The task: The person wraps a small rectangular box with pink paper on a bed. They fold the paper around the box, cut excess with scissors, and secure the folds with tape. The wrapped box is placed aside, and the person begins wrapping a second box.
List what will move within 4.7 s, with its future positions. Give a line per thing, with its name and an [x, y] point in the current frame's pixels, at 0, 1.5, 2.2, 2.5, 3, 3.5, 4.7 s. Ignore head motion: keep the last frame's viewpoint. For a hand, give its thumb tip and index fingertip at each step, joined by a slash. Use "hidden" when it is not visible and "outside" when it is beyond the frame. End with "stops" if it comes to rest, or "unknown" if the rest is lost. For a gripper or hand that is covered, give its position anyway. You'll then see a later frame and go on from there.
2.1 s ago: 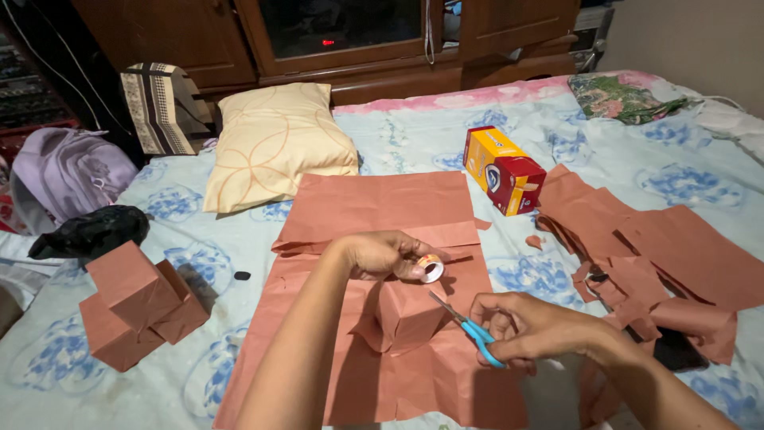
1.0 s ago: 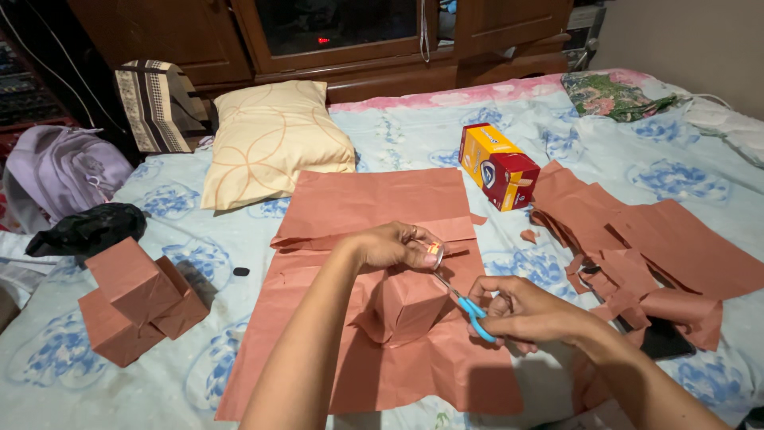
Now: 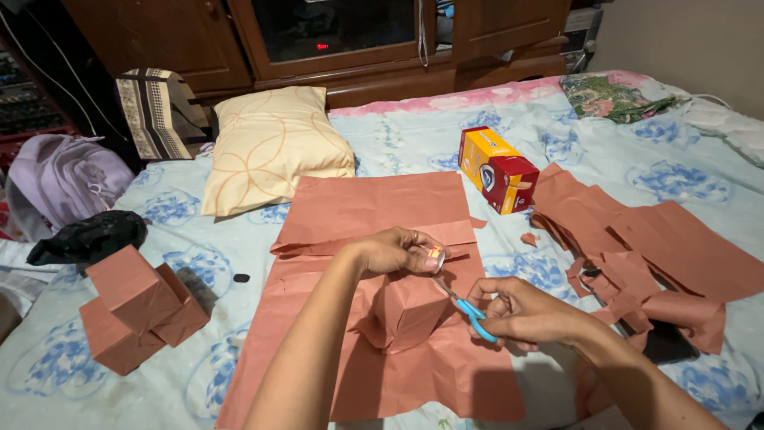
small white tape roll: [436, 258] [431, 259] [439, 249] [413, 218] [409, 231] [409, 252] [386, 292]
blue-handled scissors: [467, 308] [525, 326] stops
small box partly wrapped in pink paper: [412, 309] [398, 305] [403, 304] [407, 294] [404, 316] stops
left hand: [437, 263]/[445, 255] [432, 265]/[442, 255] [439, 247]/[441, 248] [408, 216]/[417, 225] [403, 234]/[416, 225] [409, 257]/[418, 240] [388, 304]/[393, 288]
right hand: [477, 329]/[473, 322] [428, 307]/[435, 288] [422, 323]/[450, 263] [433, 306]/[458, 261] [423, 256]/[421, 248] [429, 262]/[425, 259] [401, 301]/[402, 296]

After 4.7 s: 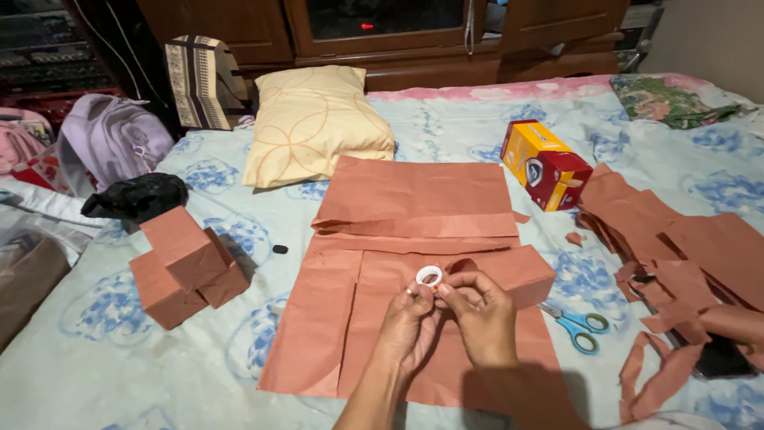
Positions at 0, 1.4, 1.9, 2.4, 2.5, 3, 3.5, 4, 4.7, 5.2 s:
small white tape roll: [429, 277] [386, 309] stops
small box partly wrapped in pink paper: [513, 277] [493, 283] [494, 252] [488, 272] [491, 269] [469, 283] [455, 276] [454, 280] [451, 275] [473, 281]
left hand: [431, 289]/[435, 275] [470, 330]/[438, 283] [471, 282]/[424, 237] [470, 312]/[446, 243] [471, 307]/[445, 237] [451, 298]/[447, 246] [463, 294]/[438, 239] [468, 306]/[435, 242] [472, 293]/[439, 242] [468, 292]/[436, 244]
right hand: [444, 288]/[445, 283] [531, 304]/[499, 247] [475, 297]/[512, 253] [513, 259]/[498, 247] [515, 272]/[488, 258] [465, 265]/[450, 253] [482, 268]/[484, 212] [484, 231]/[482, 208] [466, 254]/[455, 221] [469, 243]/[466, 223]

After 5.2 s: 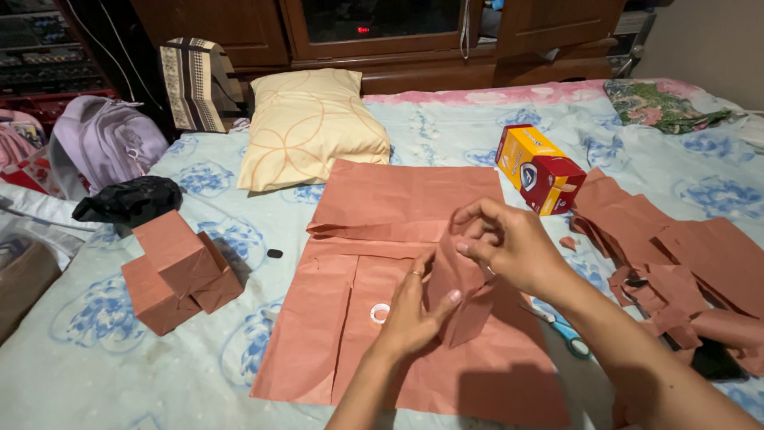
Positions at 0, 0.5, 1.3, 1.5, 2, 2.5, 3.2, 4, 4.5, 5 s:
small box partly wrapped in pink paper: [462, 290] [460, 289] [456, 284] [457, 291] [458, 284] [459, 281] [481, 283] [502, 293] [487, 300] [471, 304]
left hand: [462, 296]/[429, 248] [464, 297]/[432, 246] [461, 300]/[427, 236] [460, 297]/[428, 231] [451, 287]/[420, 236] [447, 280]/[434, 255] [461, 292]/[465, 270] [495, 300]/[498, 283] [481, 288]/[481, 272] [462, 282]/[458, 280]
right hand: [462, 248]/[459, 228] [474, 251]/[469, 226] [459, 261]/[469, 241] [452, 257]/[455, 227] [507, 249]/[507, 236] [473, 293]/[475, 261] [504, 223]/[510, 195] [506, 252]/[498, 249] [497, 295]/[484, 265] [491, 278]/[479, 273]

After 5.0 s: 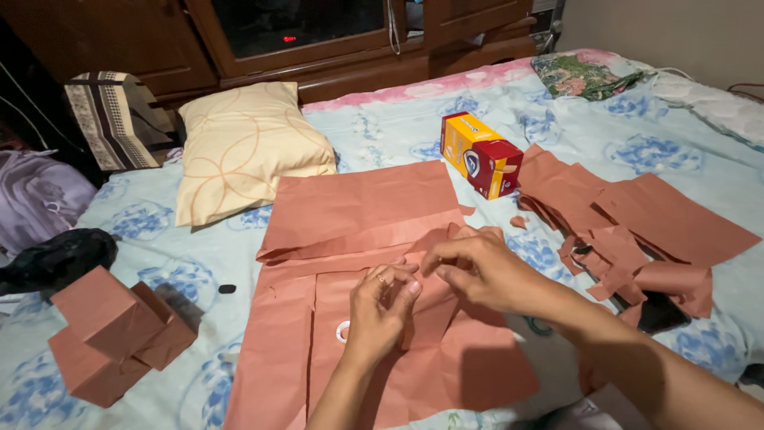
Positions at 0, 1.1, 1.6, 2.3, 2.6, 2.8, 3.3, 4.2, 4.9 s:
small box partly wrapped in pink paper: [429, 306] [421, 310] [420, 296] [413, 301] [411, 303] [411, 303] [417, 302] [417, 306] [421, 307]
left hand: [417, 285]/[413, 283] [421, 297]/[417, 286] [407, 307]/[407, 295] [410, 308]/[407, 284] [412, 305]/[401, 269] [414, 303]/[403, 274] [420, 298]/[410, 284] [422, 304]/[416, 285] [426, 307]/[416, 293]
right hand: [443, 276]/[431, 272] [422, 292]/[423, 288] [448, 293]/[443, 263] [424, 305]/[413, 282] [422, 302]/[414, 281] [419, 302]/[414, 284] [421, 236]/[419, 226] [418, 262]/[412, 254] [413, 236]/[412, 230]

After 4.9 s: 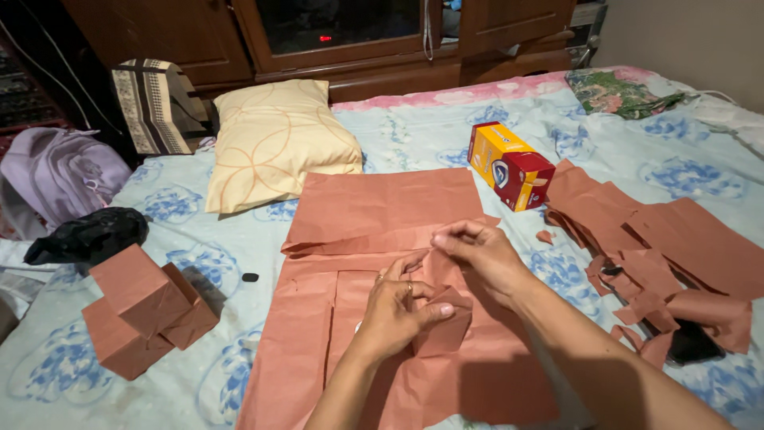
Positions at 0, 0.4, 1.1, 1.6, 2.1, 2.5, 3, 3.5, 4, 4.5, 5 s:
small box partly wrapped in pink paper: [442, 315] [442, 305] [440, 281] [422, 304] [416, 309] [403, 305] [396, 301] [400, 298] [408, 297] [407, 307] [405, 306]
left hand: [448, 315]/[438, 301] [463, 320]/[408, 241] [426, 291]/[421, 254] [437, 295]/[435, 268] [430, 303]/[433, 275] [412, 303]/[412, 270] [411, 313]/[404, 271] [407, 303]/[411, 267] [412, 310]/[415, 266] [427, 316]/[421, 281] [415, 305]/[417, 285]
right hand: [438, 243]/[437, 236] [441, 266]/[450, 251] [478, 268]/[474, 262] [452, 290]/[452, 289] [454, 305]/[455, 288] [460, 297]/[465, 278] [477, 312]/[474, 293] [469, 312]/[471, 298] [484, 324]/[491, 300] [485, 304]/[489, 288] [513, 298]/[517, 280]

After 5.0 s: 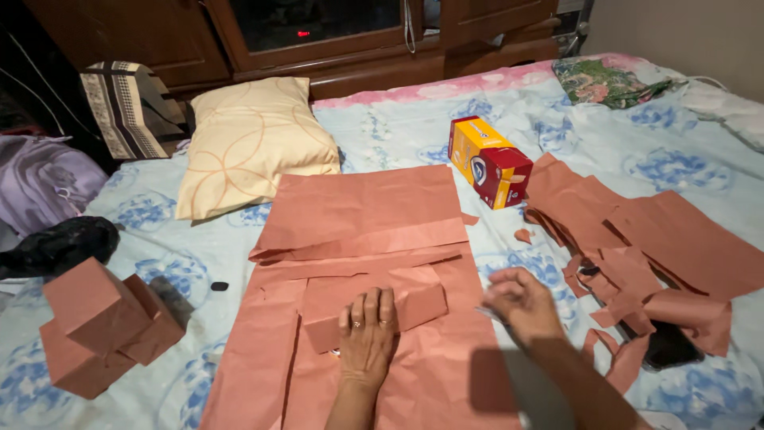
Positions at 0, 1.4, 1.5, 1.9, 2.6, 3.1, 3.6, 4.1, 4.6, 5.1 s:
blue-handled scissors: [492, 313] [474, 350] [467, 351] [463, 348] [459, 351] [462, 353] [463, 354] [461, 347] stops
left hand: [387, 309]/[386, 288] [421, 330]/[392, 275] [421, 330]/[391, 277] [418, 329]/[392, 276] [420, 334]/[392, 282] [419, 337]/[392, 281] [408, 337]/[396, 279] [398, 328]/[400, 279] [406, 332]/[403, 282] [403, 325]/[402, 284]
right hand: [487, 300]/[492, 280] [479, 356]/[477, 370] [478, 359]/[477, 374] [480, 350]/[486, 371] [466, 361]/[470, 365] [460, 351]/[463, 355] [460, 350]/[459, 349] [455, 351]/[454, 347] [454, 344]/[454, 344] [449, 356]/[446, 342]

